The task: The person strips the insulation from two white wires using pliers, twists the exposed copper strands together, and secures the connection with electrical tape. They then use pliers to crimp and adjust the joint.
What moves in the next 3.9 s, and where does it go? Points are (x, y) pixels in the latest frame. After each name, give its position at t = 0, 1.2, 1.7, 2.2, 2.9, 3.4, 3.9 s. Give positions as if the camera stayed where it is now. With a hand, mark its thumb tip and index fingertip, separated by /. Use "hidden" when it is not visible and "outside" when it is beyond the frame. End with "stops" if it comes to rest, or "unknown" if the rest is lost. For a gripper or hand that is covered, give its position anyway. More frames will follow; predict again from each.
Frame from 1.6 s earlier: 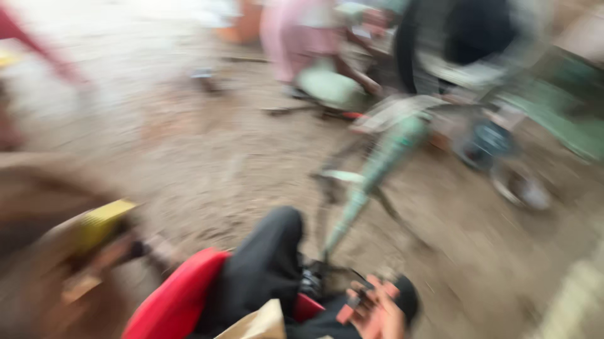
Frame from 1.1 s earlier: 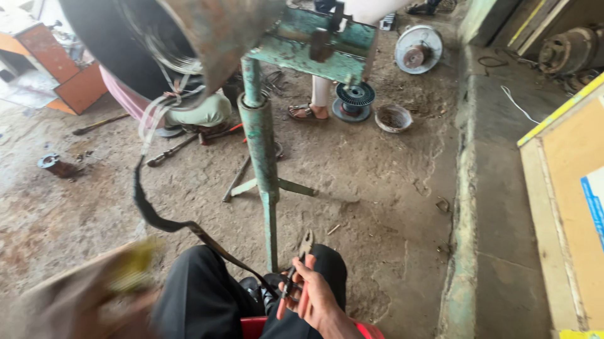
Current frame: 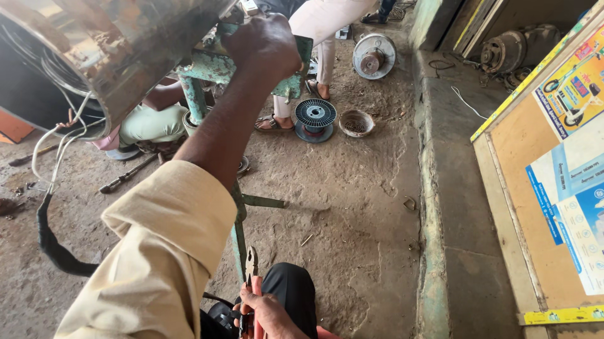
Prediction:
red-handled pliers: (251, 287) (291, 264) (172, 199) (156, 189) (243, 200) (268, 255) (260, 233)
white wires with black cable: (54, 179) (54, 179) (123, 125) (107, 120) (78, 166) stops
left hand: (289, 62)/(272, 37) (43, 164)/(15, 129) (68, 142)/(63, 113) (62, 128)/(61, 118) (52, 202)/(27, 178) outside/(22, 190) outside/(27, 239)
right hand: (244, 287)/(243, 298) (290, 280)/(289, 266) (182, 251)/(188, 221) (161, 238)/(161, 228) (251, 224)/(251, 215) (274, 280)/(265, 262) (275, 256)/(277, 264)

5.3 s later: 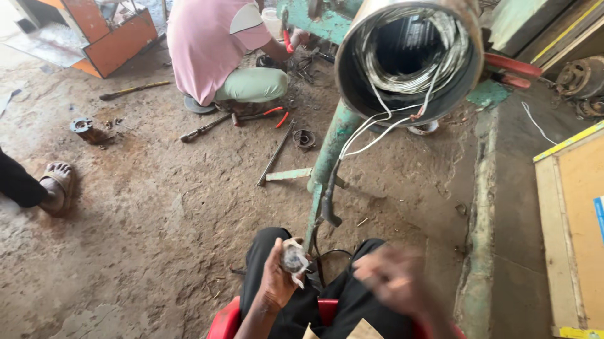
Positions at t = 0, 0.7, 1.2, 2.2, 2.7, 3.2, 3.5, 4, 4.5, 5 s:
black electrical tape roll: (293, 257) (306, 259) (292, 264) (281, 261) (266, 252) (262, 250) (269, 244) (253, 251) (247, 251) (255, 246)
clear plastic wrapper: (295, 262) (306, 257) (292, 265) (282, 252) (267, 246) (264, 244) (270, 238) (254, 252) (241, 249) (252, 249)
left hand: (279, 237)/(302, 238) (298, 243)/(309, 250) (293, 238)/(301, 245) (267, 234)/(288, 240) (248, 233)/(266, 243) (247, 223)/(263, 228) (250, 222)/(271, 224) (219, 227)/(242, 236) (220, 232)/(240, 235) (247, 222)/(257, 230)
right hand: (362, 271)/(363, 267) (302, 269)/(302, 267) (286, 271)/(289, 268) (275, 281)/(275, 264) (260, 267)/(280, 268) (259, 274)/(268, 261) (265, 263)/(277, 249) (253, 265)/(266, 259) (253, 280)/(243, 262) (264, 259)/(266, 242)

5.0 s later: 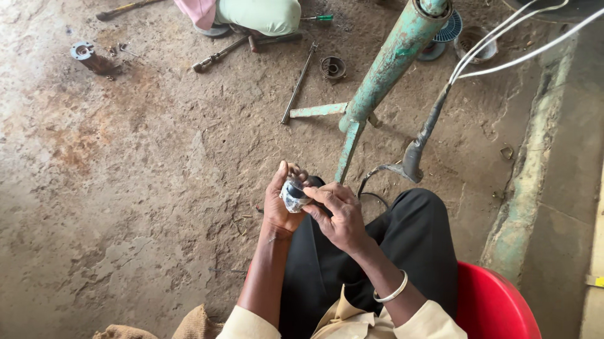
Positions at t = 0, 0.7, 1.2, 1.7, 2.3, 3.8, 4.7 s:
black electrical tape roll: (294, 194) (300, 185) (306, 184) (301, 187) (299, 199) (249, 161) (280, 153)
clear plastic wrapper: (292, 197) (298, 189) (306, 181) (302, 183) (300, 196) (231, 161) (281, 168)
round yellow and teal label: hidden hidden (309, 191) (301, 197) hidden (249, 155) (281, 151)
left hand: (281, 164)/(293, 174) (271, 166)/(296, 175) (286, 168)/(299, 180) (272, 167)/(288, 177) (273, 168)/(291, 181) (231, 160)/(243, 155) (276, 163)/(265, 154)
right hand: (305, 208)/(307, 189) (311, 195)/(311, 184) (312, 195)/(317, 181) (310, 188)/(308, 198) (287, 221)/(308, 219) (291, 228)/(294, 223) (286, 189)/(300, 156)

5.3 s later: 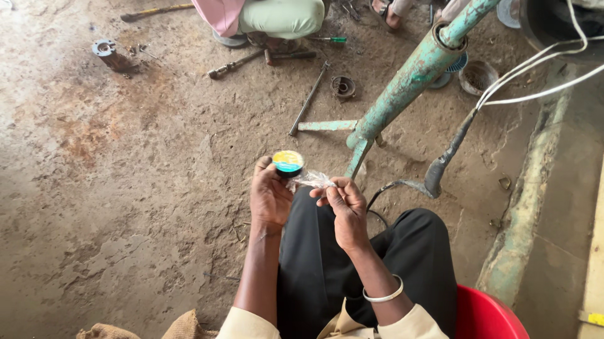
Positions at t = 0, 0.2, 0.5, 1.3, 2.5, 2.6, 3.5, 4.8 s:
black electrical tape roll: (288, 164) (286, 168) (283, 170) (298, 186) (295, 195) (296, 194) (313, 197) (304, 174)
clear plastic wrapper: (311, 180) (312, 185) (315, 194) (299, 227) (299, 234) (300, 234) (322, 225) (303, 169)
round yellow and teal label: (288, 160) (286, 164) (278, 170) (298, 188) (296, 195) (296, 195) hidden (304, 173)
left hand: (275, 166)/(271, 159) (272, 164)/(268, 159) (269, 167)/(271, 156) (302, 176)/(299, 173) (295, 172)/(296, 182) (288, 171)/(297, 181) (299, 165)/(309, 170) (284, 164)/(286, 160)
right hand: (330, 189)/(324, 186) (332, 192)/(327, 189) (345, 203)/(338, 195) (309, 203)/(308, 212) (310, 212)/(314, 228) (310, 213)/(315, 230) (325, 211)/(329, 215) (305, 190)/(316, 150)

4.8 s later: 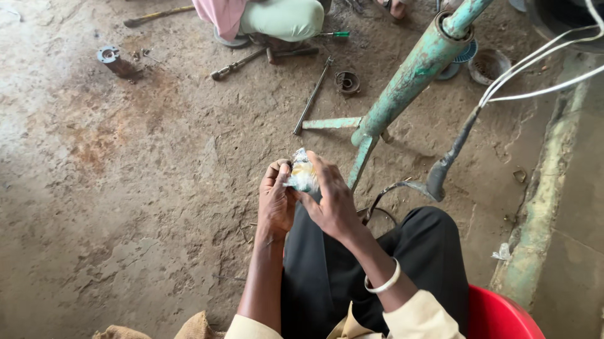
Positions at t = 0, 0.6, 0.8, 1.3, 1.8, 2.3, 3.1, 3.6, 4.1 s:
black electrical tape roll: (302, 177) (304, 173) (303, 175) (307, 170) (309, 171) (317, 176) (312, 174) (304, 177) (298, 177)
clear plastic wrapper: (301, 171) (300, 176) (298, 178) (347, 159) (342, 162) (348, 164) (344, 175) (339, 200) (358, 212)
round yellow and teal label: (302, 176) (306, 171) (305, 173) (307, 170) (310, 171) (322, 177) (317, 173) (309, 183) (307, 205)
left hand: (282, 167)/(284, 163) (292, 167)/(291, 157) (292, 168)/(292, 158) (302, 171)/(293, 156) (304, 170)/(297, 158) (315, 173)/(310, 159) (302, 168)/(306, 160) (296, 167)/(298, 160) (274, 165)/(283, 160)
right hand: (304, 193)/(312, 153) (302, 184)/(308, 152) (303, 185)/(309, 154) (349, 160)/(337, 159) (331, 162)/(324, 171) (337, 166)/(321, 174) (318, 174)/(321, 166) (316, 193)/(317, 189) (320, 210)/(321, 204)

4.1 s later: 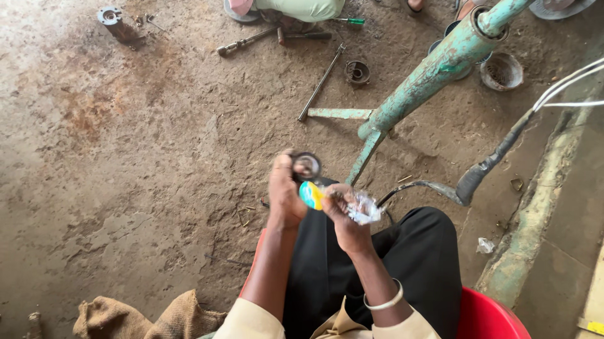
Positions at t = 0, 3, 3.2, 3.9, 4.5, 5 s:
clear plastic wrapper: (361, 207) (381, 169) stops
round yellow and teal label: (311, 196) hidden hidden hidden hidden (391, 173)
left hand: (282, 152)/(291, 147) (362, 154)/(344, 148) (350, 149)/(333, 142) unknown
right hand: (325, 202)/(326, 196) (406, 292)/(440, 263) (440, 291)/(459, 276) unknown

